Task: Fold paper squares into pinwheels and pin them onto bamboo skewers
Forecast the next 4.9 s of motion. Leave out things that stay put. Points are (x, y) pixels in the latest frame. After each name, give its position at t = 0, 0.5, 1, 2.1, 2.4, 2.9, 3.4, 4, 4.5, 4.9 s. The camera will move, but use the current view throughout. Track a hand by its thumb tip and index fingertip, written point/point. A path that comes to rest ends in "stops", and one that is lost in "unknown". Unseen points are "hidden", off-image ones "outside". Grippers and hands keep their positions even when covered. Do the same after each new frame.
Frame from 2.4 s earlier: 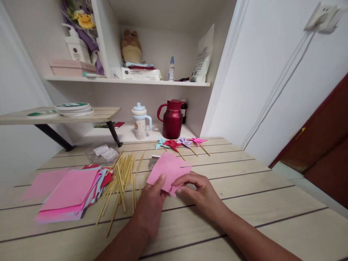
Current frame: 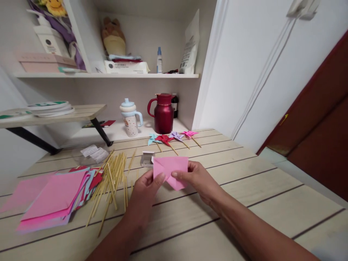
pink paper pinwheel: (170, 172) (170, 165) (171, 169) (170, 171) (169, 170) (168, 173) (164, 174) (145, 170) (153, 173) (154, 171)
left hand: (164, 173)/(163, 172) (174, 177)/(174, 171) (170, 179)/(170, 179) (168, 178)/(168, 177) (168, 175)/(169, 172) (166, 174)/(171, 172) (163, 175)/(166, 177) (148, 170)/(148, 174) (153, 172)/(155, 174) (156, 175)/(158, 178)
right hand: (172, 174)/(172, 172) (174, 167)/(173, 166) (174, 166)/(173, 167) (172, 171)/(172, 166) (172, 171)/(172, 167) (170, 173)/(171, 170) (170, 172)/(169, 170) (174, 177)/(170, 161) (167, 187)/(159, 183) (166, 179)/(165, 179)

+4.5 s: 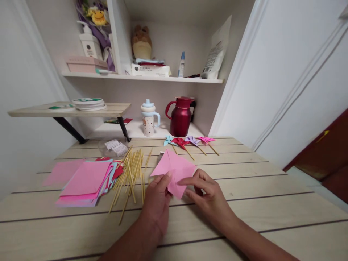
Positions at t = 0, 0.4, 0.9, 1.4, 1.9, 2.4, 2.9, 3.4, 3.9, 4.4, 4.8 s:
pink paper pinwheel: (173, 172) (174, 170) (176, 170) (176, 172) (175, 172) (176, 172) (176, 172) (173, 170) (188, 176) (196, 174) (200, 168)
left hand: (175, 171)/(174, 174) (178, 174)/(177, 177) (180, 175)/(179, 174) (179, 175)/(178, 178) (179, 176)/(179, 177) (179, 175)/(179, 177) (180, 176)/(181, 177) (175, 173)/(175, 180) (187, 181)/(188, 187) (184, 174)/(175, 162) (194, 179)/(188, 172)
right hand: (186, 188)/(178, 183) (186, 180)/(184, 180) (185, 180)/(185, 181) (186, 179)/(188, 181) (186, 180)/(186, 172) (186, 179)/(188, 184) (185, 179)/(190, 186) (195, 171)/(198, 156) (190, 185)/(192, 180) (196, 172)/(194, 170) (203, 166)/(200, 163)

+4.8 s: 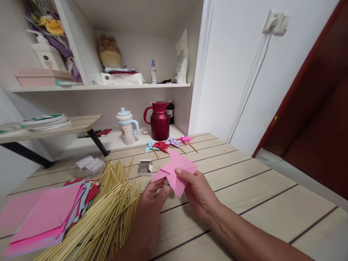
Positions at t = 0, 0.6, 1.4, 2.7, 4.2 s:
pink paper pinwheel: (175, 172) (170, 178) (157, 180) (156, 177) (159, 178)
left hand: (170, 185)/(166, 178) (169, 183)/(171, 177) (156, 181)/(159, 180) (154, 181)/(160, 184) (158, 184)/(161, 186)
right hand: (176, 169)/(175, 167) (169, 176)/(168, 172) (175, 170)/(170, 172) (167, 185)/(167, 187) (167, 184)/(172, 191)

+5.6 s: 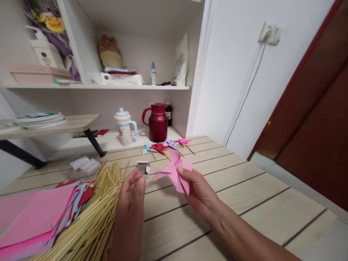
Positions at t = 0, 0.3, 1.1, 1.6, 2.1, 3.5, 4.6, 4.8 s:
pink paper pinwheel: (176, 171) (172, 175) (164, 184) (151, 182) (147, 180) (160, 182) (158, 184) (156, 185)
left hand: (143, 178)/(141, 171) (166, 187)/(164, 180) (163, 186)/(165, 179) (152, 180)/(156, 181) (144, 178)/(146, 173) (159, 186)/(159, 184) (155, 183)/(160, 178) (155, 183)/(160, 180)
right hand: (177, 169)/(176, 170) (173, 172)/(171, 172) (167, 183)/(164, 180) (179, 168)/(171, 169) (172, 187)/(163, 183) (167, 189)/(168, 191) (170, 190)/(167, 191) (167, 191)/(167, 195)

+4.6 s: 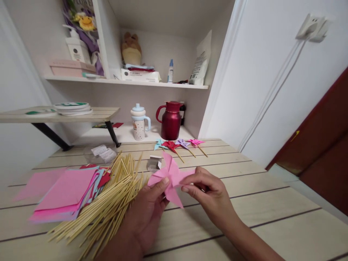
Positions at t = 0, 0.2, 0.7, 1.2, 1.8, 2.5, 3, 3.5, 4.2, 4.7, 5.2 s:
pink paper pinwheel: (171, 178) (170, 179) (172, 179) (172, 179) (172, 179) (180, 182) (181, 182) (178, 175) (177, 179) (178, 179) (170, 176)
left hand: (169, 177)/(174, 173) (170, 176)/(174, 175) (172, 179)/(175, 177) (173, 180)/(175, 180) (171, 180)/(174, 180) (174, 184)/(175, 182) (177, 185)/(177, 187) (173, 177)/(174, 175) (178, 182)/(177, 186) (180, 183)/(178, 189) (169, 178)/(168, 180)
right hand: (183, 185)/(181, 186) (181, 186)/(181, 190) (181, 183)/(182, 189) (181, 182)/(185, 190) (179, 185)/(182, 190) (179, 193)/(178, 176) (180, 188)/(180, 183) (181, 179)/(179, 178) (178, 184)/(178, 182) (178, 186)/(179, 184) (198, 162)/(186, 163)

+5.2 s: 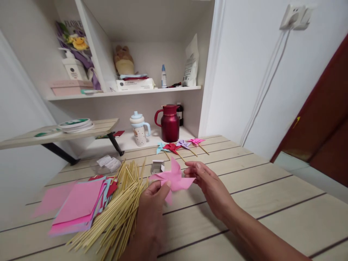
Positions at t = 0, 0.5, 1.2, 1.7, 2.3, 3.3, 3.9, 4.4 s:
pink paper pinwheel: (172, 179) (155, 169) (135, 162) (134, 165) (143, 169) (143, 169) (141, 170) (139, 170)
small white cardboard pin box: (158, 167) (158, 167) (158, 167) (158, 169) (166, 178) (165, 191) (165, 191) (164, 187)
left hand: (172, 181)/(172, 183) (155, 172)/(154, 172) (135, 167)/(134, 166) (134, 169)/(132, 169) (143, 172)/(143, 173) (144, 173)/(143, 174) (142, 173)/(141, 174) (139, 173)/(138, 173)
right hand: (197, 163)/(187, 165) (193, 164)/(187, 167) (179, 170)/(175, 167) (159, 166)/(161, 163) (171, 175)/(169, 174) (188, 190)/(173, 180) (177, 190)/(156, 183) (173, 182)/(156, 177)

